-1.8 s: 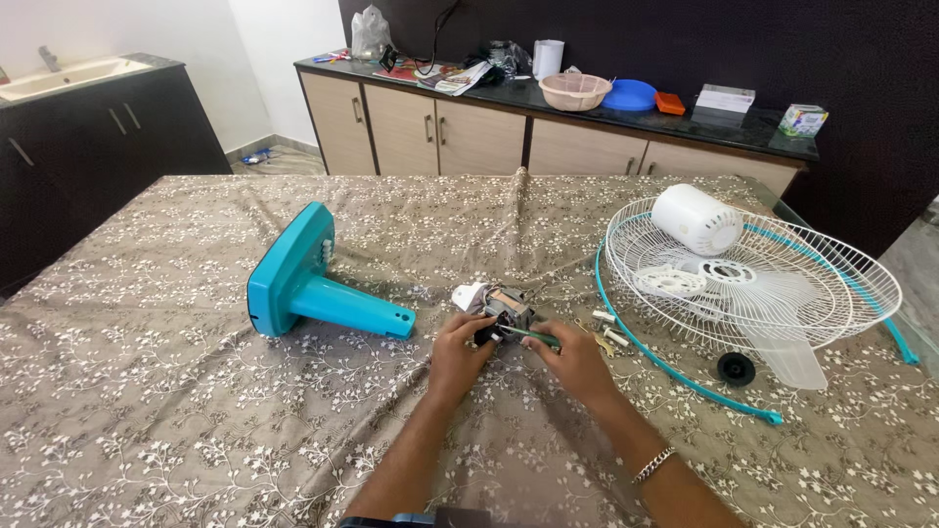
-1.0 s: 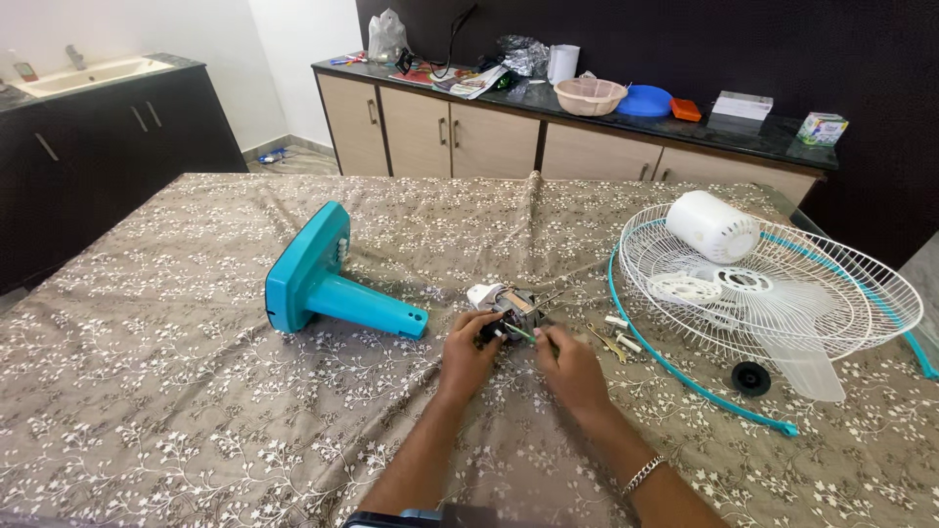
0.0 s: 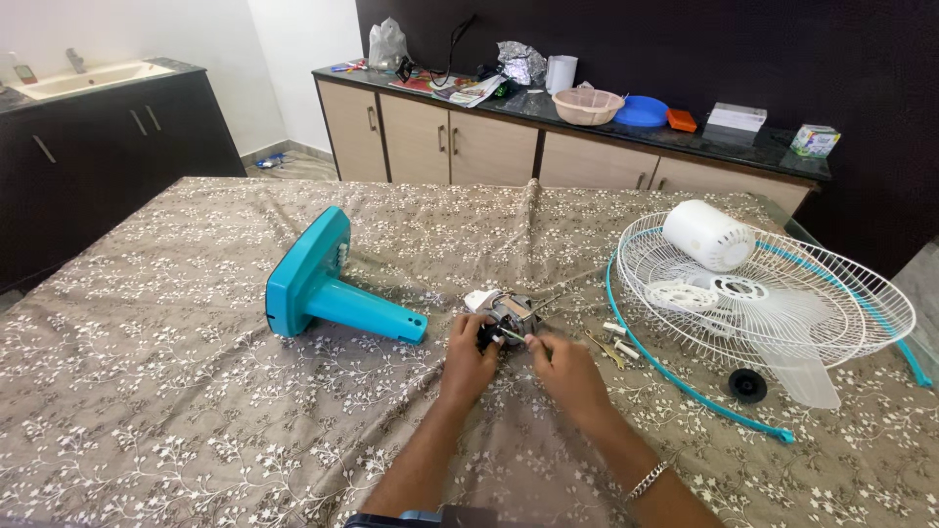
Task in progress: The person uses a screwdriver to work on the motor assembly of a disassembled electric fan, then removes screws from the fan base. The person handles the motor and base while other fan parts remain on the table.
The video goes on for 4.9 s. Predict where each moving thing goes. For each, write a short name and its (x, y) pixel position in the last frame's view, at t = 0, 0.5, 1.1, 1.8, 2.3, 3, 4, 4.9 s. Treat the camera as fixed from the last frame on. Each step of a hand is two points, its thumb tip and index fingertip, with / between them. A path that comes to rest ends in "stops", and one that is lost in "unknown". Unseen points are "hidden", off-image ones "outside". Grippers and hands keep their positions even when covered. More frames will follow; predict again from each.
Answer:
green-handled screwdriver: (527, 342) (530, 346) (526, 348) (533, 348) (526, 347) (515, 342) (521, 300) (501, 299)
left hand: (501, 340)/(490, 322) (503, 343)/(494, 325) (503, 344)/(491, 322) (506, 349)/(493, 321) (508, 352)/(494, 326) (513, 360)/(492, 323) (506, 368)/(495, 327) (515, 363)/(501, 326)
right hand: (530, 340)/(533, 357) (534, 348)/(537, 367) (523, 354)/(528, 356) (529, 347)/(532, 350) (520, 352)/(529, 345) (525, 348)/(526, 342) (514, 302)/(511, 306) (500, 290)/(491, 314)

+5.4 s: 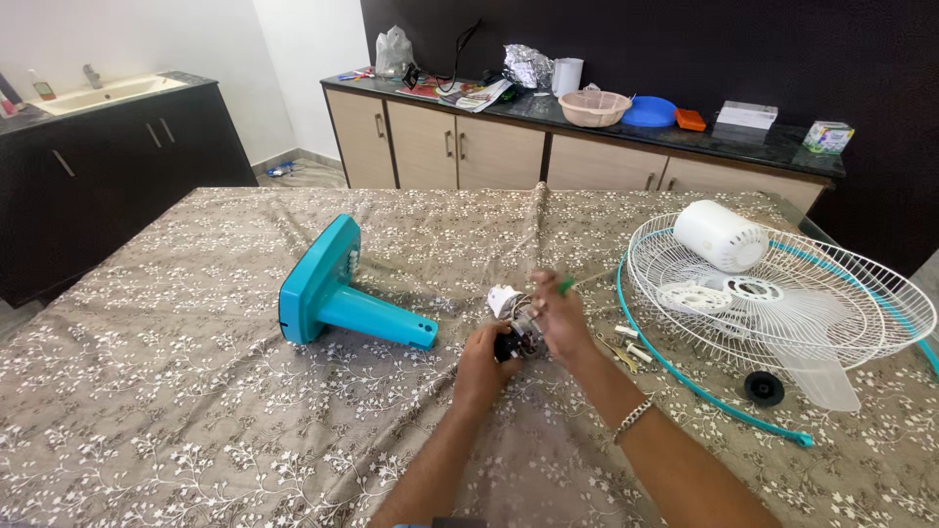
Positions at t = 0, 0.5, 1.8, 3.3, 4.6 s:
green-handled screwdriver: (555, 295) (558, 334) (546, 341) (608, 345) (528, 370)
left hand: (522, 367)/(506, 330) (520, 361)/(508, 328) (509, 353)/(499, 326) (506, 365)/(508, 326) (496, 360)/(508, 313)
right hand: (547, 278)/(532, 284) (544, 333)/(550, 337) (532, 342)/(533, 355) (593, 356)/(604, 354) (524, 367)/(518, 381)

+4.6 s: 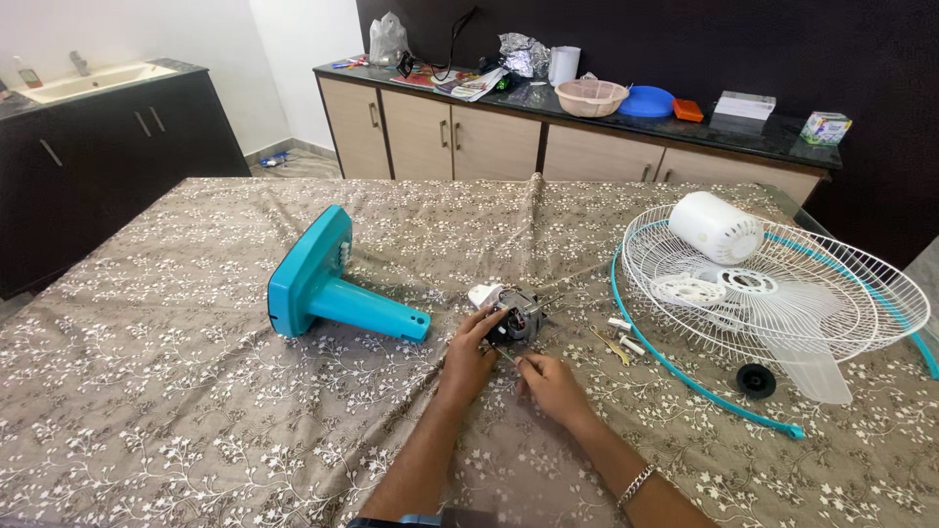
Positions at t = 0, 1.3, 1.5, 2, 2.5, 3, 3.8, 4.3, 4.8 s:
green-handled screwdriver: (524, 364) (520, 359) (520, 354) (520, 353) stops
right hand: (519, 361)/(514, 375) (514, 359)/(521, 358) (515, 353)/(527, 367) (514, 356)/(522, 359) (519, 356)/(522, 354) (526, 353)/(526, 355) (515, 353)/(521, 355) (515, 352)/(516, 343) (519, 357)/(515, 350)

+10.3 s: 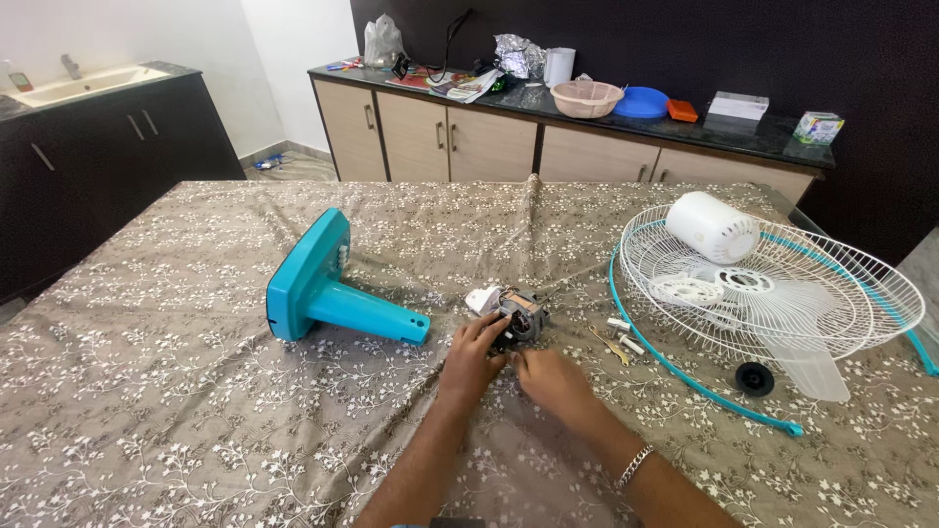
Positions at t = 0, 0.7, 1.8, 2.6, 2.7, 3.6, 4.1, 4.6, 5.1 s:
green-handled screwdriver: (519, 358) (519, 356) (512, 360) (528, 344) (528, 347) (471, 346) (485, 327) (489, 337) (489, 334)
left hand: (508, 358)/(505, 318) (502, 359)/(505, 317) (502, 359)/(510, 319) (463, 327)/(452, 315) (471, 323)/(468, 324) (479, 363)/(474, 361) (486, 337)/(483, 329) (498, 342)/(486, 337) (512, 344)/(486, 343)
right hand: (514, 356)/(521, 367) (519, 359)/(524, 363) (513, 372)/(509, 354) (532, 354)/(526, 350) (530, 358)/(522, 355) (503, 350)/(488, 322) (511, 334)/(504, 303) stops

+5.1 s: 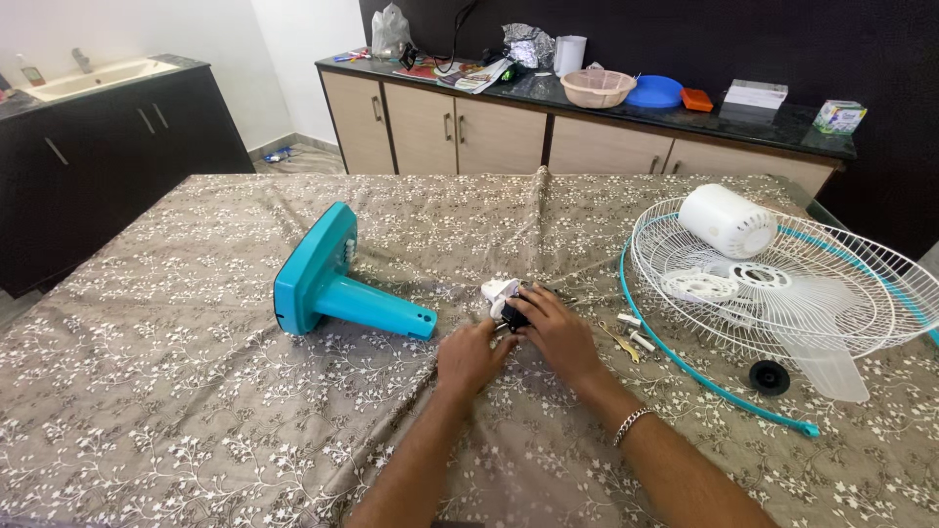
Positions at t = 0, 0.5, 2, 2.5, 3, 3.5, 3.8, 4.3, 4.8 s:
green-handled screwdriver: (494, 329) (493, 332) (525, 337) (533, 351) stops
left hand: (518, 339)/(492, 337) (513, 334)/(488, 340) (502, 361)/(499, 300) (501, 348)/(502, 304) (504, 347)/(505, 306) (508, 347)/(508, 304) (504, 349)/(507, 307) (506, 353)/(508, 310) (511, 354)/(511, 311)
right hand: (518, 331)/(511, 298) (517, 329)/(509, 295) (529, 340)/(522, 333) (524, 354)/(525, 338) (524, 357)/(522, 347) (525, 355)/(523, 346) (526, 358)/(524, 350) (523, 353)/(536, 363) (527, 361)/(535, 371)

